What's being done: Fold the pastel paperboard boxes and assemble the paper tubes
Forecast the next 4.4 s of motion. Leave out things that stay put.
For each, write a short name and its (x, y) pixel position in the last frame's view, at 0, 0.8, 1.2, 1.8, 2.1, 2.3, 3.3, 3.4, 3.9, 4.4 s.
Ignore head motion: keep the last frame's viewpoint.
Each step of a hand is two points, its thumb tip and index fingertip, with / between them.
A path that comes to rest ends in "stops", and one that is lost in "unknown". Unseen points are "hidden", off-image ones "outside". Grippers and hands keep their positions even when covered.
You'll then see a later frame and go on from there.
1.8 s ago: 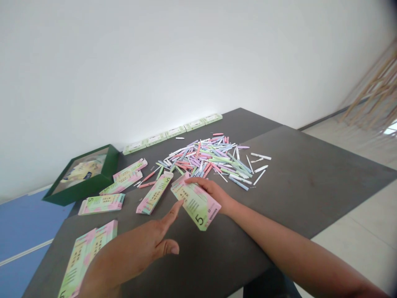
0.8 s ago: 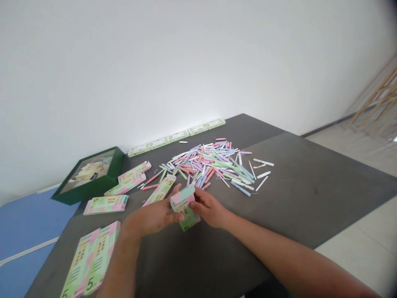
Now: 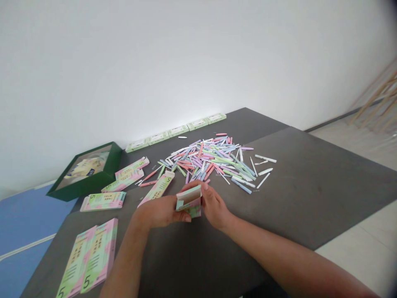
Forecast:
pastel green and pink paperboard box: (189, 202) (187, 204) (189, 202) (195, 203) (194, 203) (193, 204) (195, 208) (195, 207) (194, 212) (196, 213)
right hand: (203, 185)/(185, 192) (201, 185)/(185, 188) (189, 204)/(188, 189) (195, 200)/(188, 181) (195, 196)/(200, 184) (196, 197)/(199, 187) (202, 200)/(197, 201) (202, 199)/(199, 196) (205, 205)/(191, 197) (202, 202)/(193, 199)

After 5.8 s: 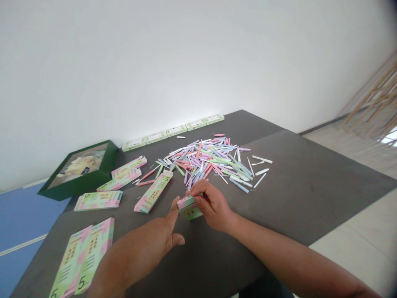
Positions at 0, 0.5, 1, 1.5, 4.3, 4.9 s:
pastel green and pink paperboard box: (190, 207) (189, 208) (188, 210) (189, 207) (97, 246) (107, 242)
pastel green and pink paperboard box: (154, 191) (154, 191) (154, 191) (154, 191) (154, 191) (134, 191)
right hand: (197, 200)/(193, 197) (193, 203)/(191, 200) (192, 203)/(183, 202) (196, 201)/(188, 202) (124, 254)/(127, 230) (150, 191)/(138, 182)

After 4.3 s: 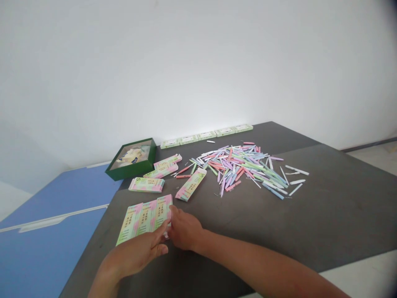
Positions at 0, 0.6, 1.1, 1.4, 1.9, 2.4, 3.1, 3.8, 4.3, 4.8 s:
pastel green and pink paperboard box: (191, 185) (180, 178) (227, 191) (224, 197) (227, 194) (230, 193) (234, 198) (237, 202) (234, 201) (230, 193)
right hand: (170, 228)/(171, 210) (191, 181)/(182, 172) (229, 191)/(222, 180) (228, 200)/(219, 189) (230, 197)/(222, 189) (233, 197)/(231, 174) (237, 188)/(226, 181) (242, 204)/(228, 192) (240, 198)/(234, 189) (236, 196)/(228, 190)

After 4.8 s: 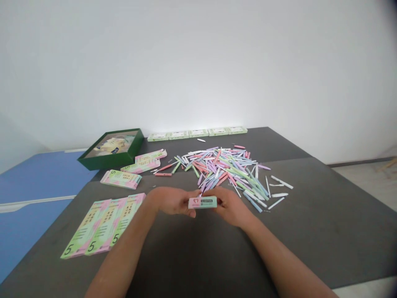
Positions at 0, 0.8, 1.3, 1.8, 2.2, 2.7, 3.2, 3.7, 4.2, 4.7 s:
pastel green and pink paperboard box: (203, 202) (204, 195) (203, 210) (203, 211) (207, 205) (206, 207) (205, 212) (204, 211) (208, 215) (210, 214)
left hand: (196, 218)/(206, 203) (194, 211)/(198, 193) (204, 218)/(204, 216) (201, 222)/(202, 216) (191, 219)/(193, 193) (192, 239)/(190, 193) (184, 233)/(188, 199) (183, 231)/(190, 199) (182, 231)/(192, 203) unknown
right hand: (210, 206)/(203, 197) (209, 196)/(207, 177) (215, 190)/(203, 193) (212, 196)/(205, 196) (216, 190)/(210, 190) (214, 195)/(209, 194) (213, 199)/(208, 195) (214, 201)/(211, 195) (216, 204)/(208, 197) (217, 201)/(209, 197)

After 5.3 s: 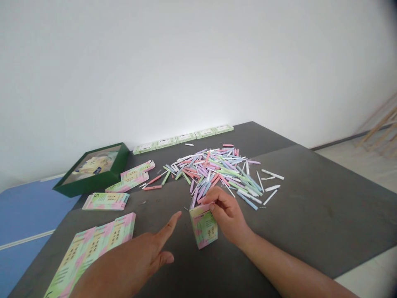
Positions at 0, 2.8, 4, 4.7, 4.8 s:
pastel green and pink paperboard box: (203, 226) (202, 235) (200, 210) (194, 218) (194, 217)
left hand: (167, 252)/(174, 218) (176, 274)/(185, 229) (174, 238)/(177, 204) (171, 243)/(175, 211) (172, 242)/(176, 210)
right hand: (211, 205)/(204, 204) (203, 229)/(196, 229) (199, 207)/(196, 207) (201, 214)/(193, 205) (202, 210)/(195, 204)

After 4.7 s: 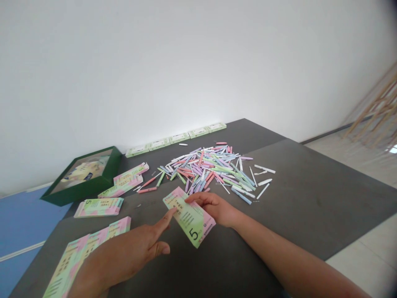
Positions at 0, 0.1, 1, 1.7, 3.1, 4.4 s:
pastel green and pink paperboard box: (189, 217) (189, 216) (186, 210) (175, 222) (127, 238) (127, 238)
left hand: (167, 244)/(170, 212) (168, 243)/(171, 211) (188, 223)/(184, 195) (162, 276)/(161, 233) unknown
right hand: (196, 213)/(188, 205) (197, 209)/(190, 204) (187, 212)/(187, 203) (177, 220)/(175, 211) (200, 197)/(200, 196) (193, 228)/(192, 220)

